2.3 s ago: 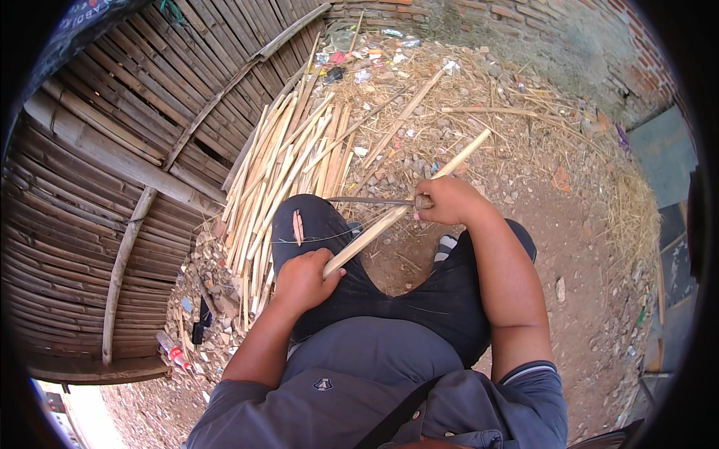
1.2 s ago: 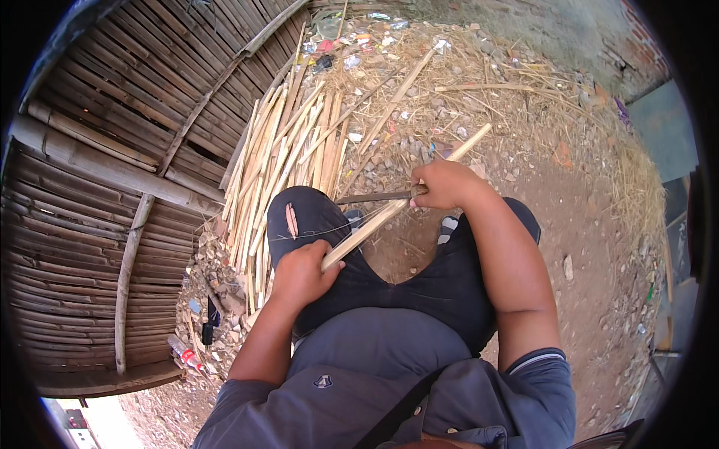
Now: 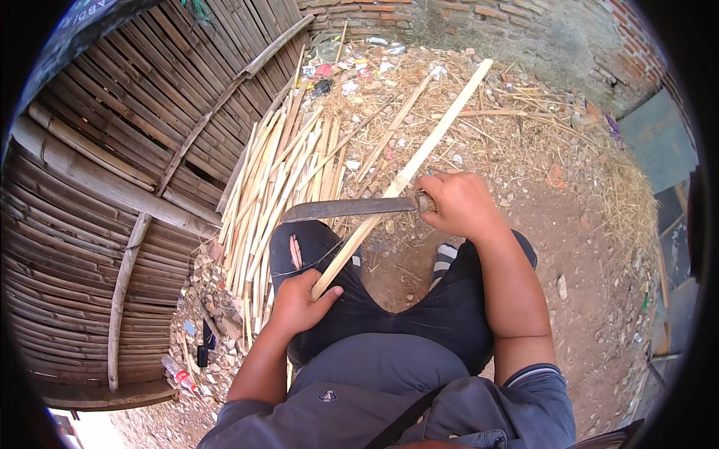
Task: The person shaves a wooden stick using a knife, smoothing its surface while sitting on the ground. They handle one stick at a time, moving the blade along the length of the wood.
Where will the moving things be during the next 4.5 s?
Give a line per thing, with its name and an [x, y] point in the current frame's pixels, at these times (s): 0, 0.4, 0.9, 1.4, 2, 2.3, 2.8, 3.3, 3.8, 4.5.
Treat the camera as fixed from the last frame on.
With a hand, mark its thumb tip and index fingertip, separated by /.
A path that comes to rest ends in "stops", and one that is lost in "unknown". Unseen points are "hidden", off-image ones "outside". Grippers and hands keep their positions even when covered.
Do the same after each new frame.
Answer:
pale wooden stick: [399, 185] [405, 186] [385, 163] [401, 148] [385, 144] [392, 157] [384, 150] stops
long-bladed knife: [362, 207] [362, 204] [352, 177] [385, 148] [385, 154] [362, 210] [369, 176] stops
left hand: [339, 289]/[319, 293] [339, 289]/[323, 292] [330, 286]/[319, 287] [327, 288]/[315, 285] [328, 277]/[316, 276] stops
right hand: [429, 208]/[427, 185] [429, 209]/[429, 194] [420, 197]/[422, 181] [440, 187]/[447, 172] [438, 188]/[445, 174] [425, 205]/[427, 189] [432, 197]/[432, 181] [431, 195]/[434, 180] [433, 193]/[435, 179] [430, 198]/[431, 183]

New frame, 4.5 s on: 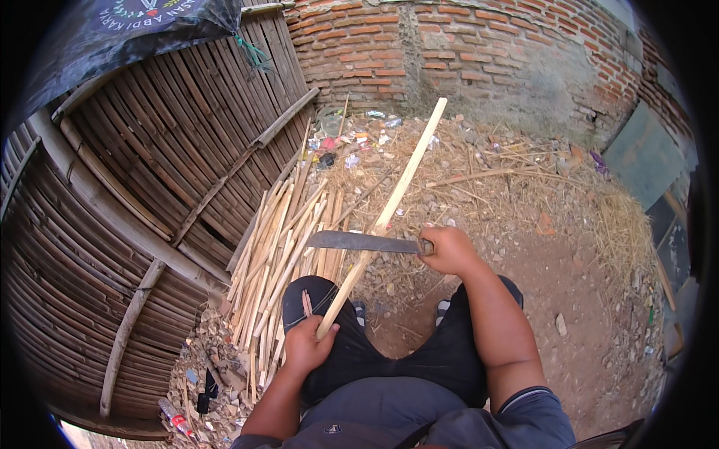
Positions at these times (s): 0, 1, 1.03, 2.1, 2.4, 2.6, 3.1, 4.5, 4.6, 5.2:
pale wooden stick: [383, 222] [387, 235] [387, 235] [387, 236] [387, 238] [389, 240] [389, 244] stops
long-bladed knife: [371, 242] [363, 264] [363, 264] [364, 264] [364, 264] [363, 267] stops
right hand: [424, 257]/[424, 244] [417, 269]/[414, 256] [417, 268]/[414, 256] [415, 270]/[413, 256] [414, 271]/[413, 257] [411, 273]/[412, 259] [409, 276]/[410, 262] stops

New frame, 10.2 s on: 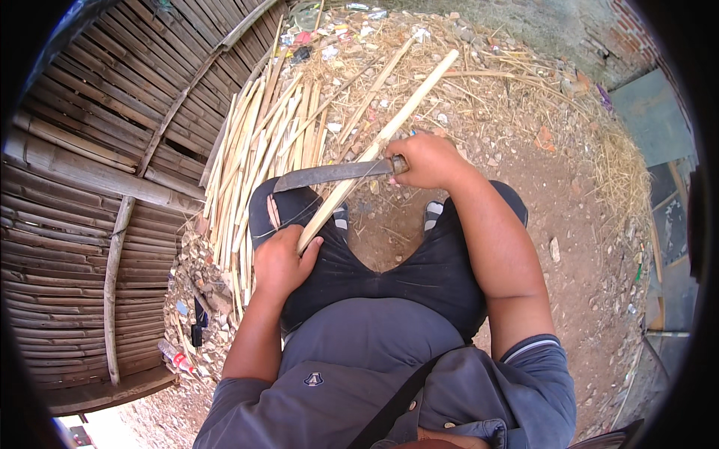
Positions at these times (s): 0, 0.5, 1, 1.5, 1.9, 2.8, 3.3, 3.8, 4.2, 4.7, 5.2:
pale wooden stick: [374, 150] [374, 154] [374, 155] [375, 158] [375, 159] [375, 165] [376, 164] [375, 164] [375, 165] [376, 164] [377, 157]

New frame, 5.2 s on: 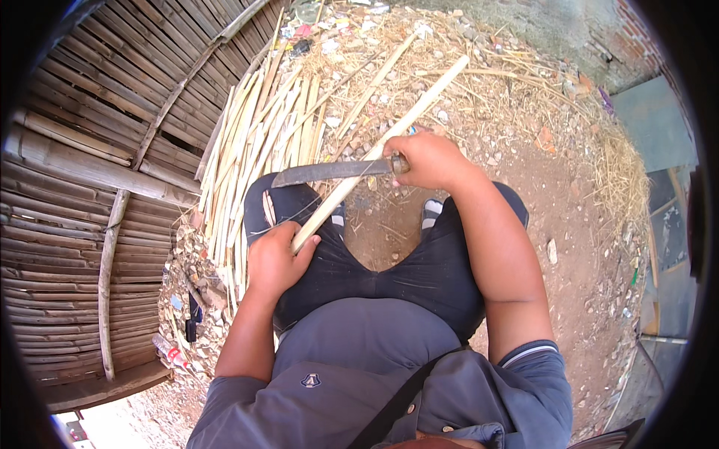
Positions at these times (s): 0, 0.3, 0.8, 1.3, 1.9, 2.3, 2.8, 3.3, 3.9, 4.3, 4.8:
pale wooden stick: [376, 153] [386, 134] [370, 118] [369, 118] [369, 124] [372, 126] [369, 126] [367, 128] [377, 140] stops
long-bladed knife: [342, 169] [341, 135] [348, 124] [346, 127] [343, 145] [341, 158] [339, 157] [340, 158] [335, 176] stops
right hand: [397, 183]/[393, 156] [403, 159]/[408, 143] [413, 146]/[416, 131] [404, 153]/[414, 137] [405, 158]/[407, 142] [404, 163]/[403, 148] [402, 164]/[404, 149] [399, 167]/[404, 151] [395, 178]/[395, 161] stops

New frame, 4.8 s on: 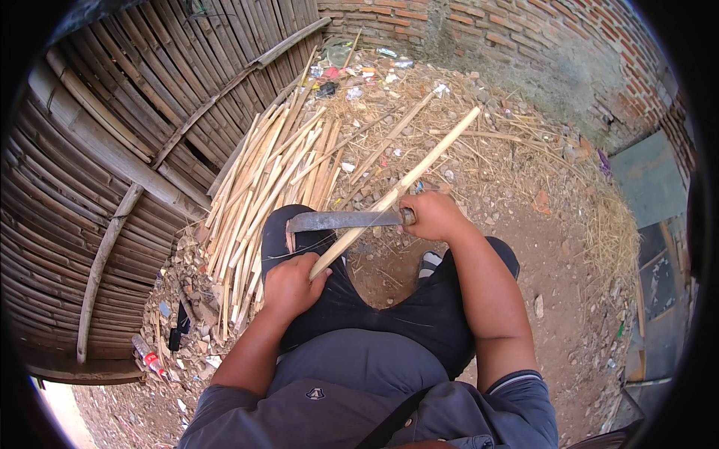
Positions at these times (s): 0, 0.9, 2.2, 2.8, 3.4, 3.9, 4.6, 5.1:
long-bladed knife: [352, 219] [347, 213] [367, 185] [361, 200] stops
right hand: [402, 230]/[407, 213] [396, 226]/[405, 211] [415, 208]/[425, 197] [412, 216]/[417, 200] [409, 217]/[416, 201] stops

